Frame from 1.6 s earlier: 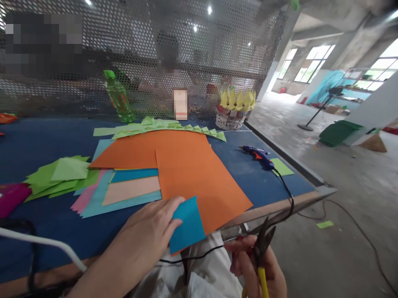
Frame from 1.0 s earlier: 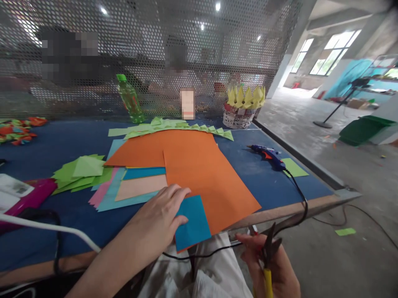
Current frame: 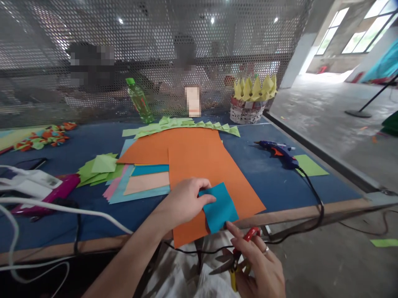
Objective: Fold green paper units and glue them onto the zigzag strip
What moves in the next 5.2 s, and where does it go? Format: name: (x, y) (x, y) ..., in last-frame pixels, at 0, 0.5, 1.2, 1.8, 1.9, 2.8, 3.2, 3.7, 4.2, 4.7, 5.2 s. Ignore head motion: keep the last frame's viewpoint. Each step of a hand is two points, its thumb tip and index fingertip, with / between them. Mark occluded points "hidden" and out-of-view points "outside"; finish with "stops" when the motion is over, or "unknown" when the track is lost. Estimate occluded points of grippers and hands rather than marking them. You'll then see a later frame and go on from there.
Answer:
blue paper square: (219, 208) (219, 207) (224, 197) (188, 217) (189, 217) (191, 220) (188, 220) stops
scissors with yellow and red handles: (236, 262) (235, 261) (235, 261) (237, 260) (237, 261) (238, 263) (197, 271) (193, 263) (197, 263) (203, 257) (199, 259)
left hand: (215, 197)/(206, 201) (213, 195)/(207, 198) (222, 187)/(215, 192) (183, 202)/(180, 207) (184, 203)/(180, 207) (185, 207)/(181, 210) (185, 208)/(181, 207) (182, 207)/(185, 195) (175, 244)/(192, 220) (175, 242)/(193, 220) (176, 241)/(193, 219)
right hand: (248, 262)/(231, 245) (248, 260)/(233, 244) (247, 261)/(232, 247) (246, 257)/(232, 243) (247, 259)/(232, 243) (238, 251)/(234, 245) (204, 256)/(198, 252) (200, 250)/(194, 245) (200, 250)/(196, 246) stops

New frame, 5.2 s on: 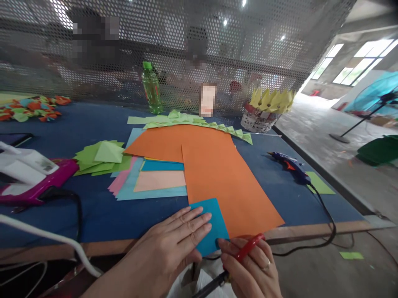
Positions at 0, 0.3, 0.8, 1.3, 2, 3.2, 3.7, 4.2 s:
blue paper square: (210, 226) (210, 232) (214, 263) (215, 264) (214, 263) (213, 259) (217, 263) (220, 266)
orange paper sheet: (223, 190) (223, 190) (228, 213) stops
scissors with yellow and red handles: (228, 273) (229, 286) outside outside outside outside outside outside
left hand: (194, 249)/(216, 227) (164, 266)/(181, 264) (216, 254)/(226, 249) (223, 255)/(227, 247) (219, 254)/(224, 253) (217, 251)/(220, 245) (219, 253)/(221, 250) (221, 256)/(224, 261)
right hand: (233, 263)/(224, 259) (237, 282)/(224, 269) outside outside outside outside unknown

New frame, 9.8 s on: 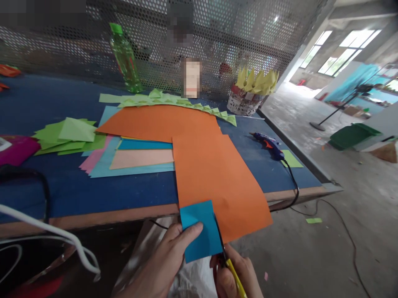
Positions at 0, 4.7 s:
scissors with yellow and red handles: (227, 260) (229, 246)
right hand: (222, 274)/(210, 272) (229, 257)/(219, 263)

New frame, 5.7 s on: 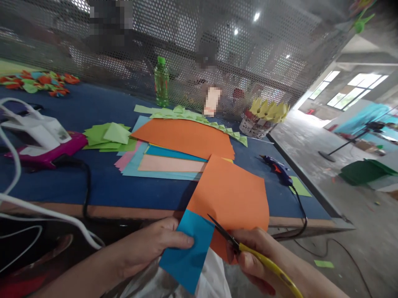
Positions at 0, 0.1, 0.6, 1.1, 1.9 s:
left hand: (198, 244)/(206, 242) (196, 243)/(205, 242) (196, 246)/(201, 253) (195, 247)/(198, 256) (194, 251)/(199, 258)
right hand: (241, 257)/(241, 265) (240, 259)/(240, 265) (238, 265)/(240, 265) (233, 269)/(244, 273) (230, 266)/(244, 263)

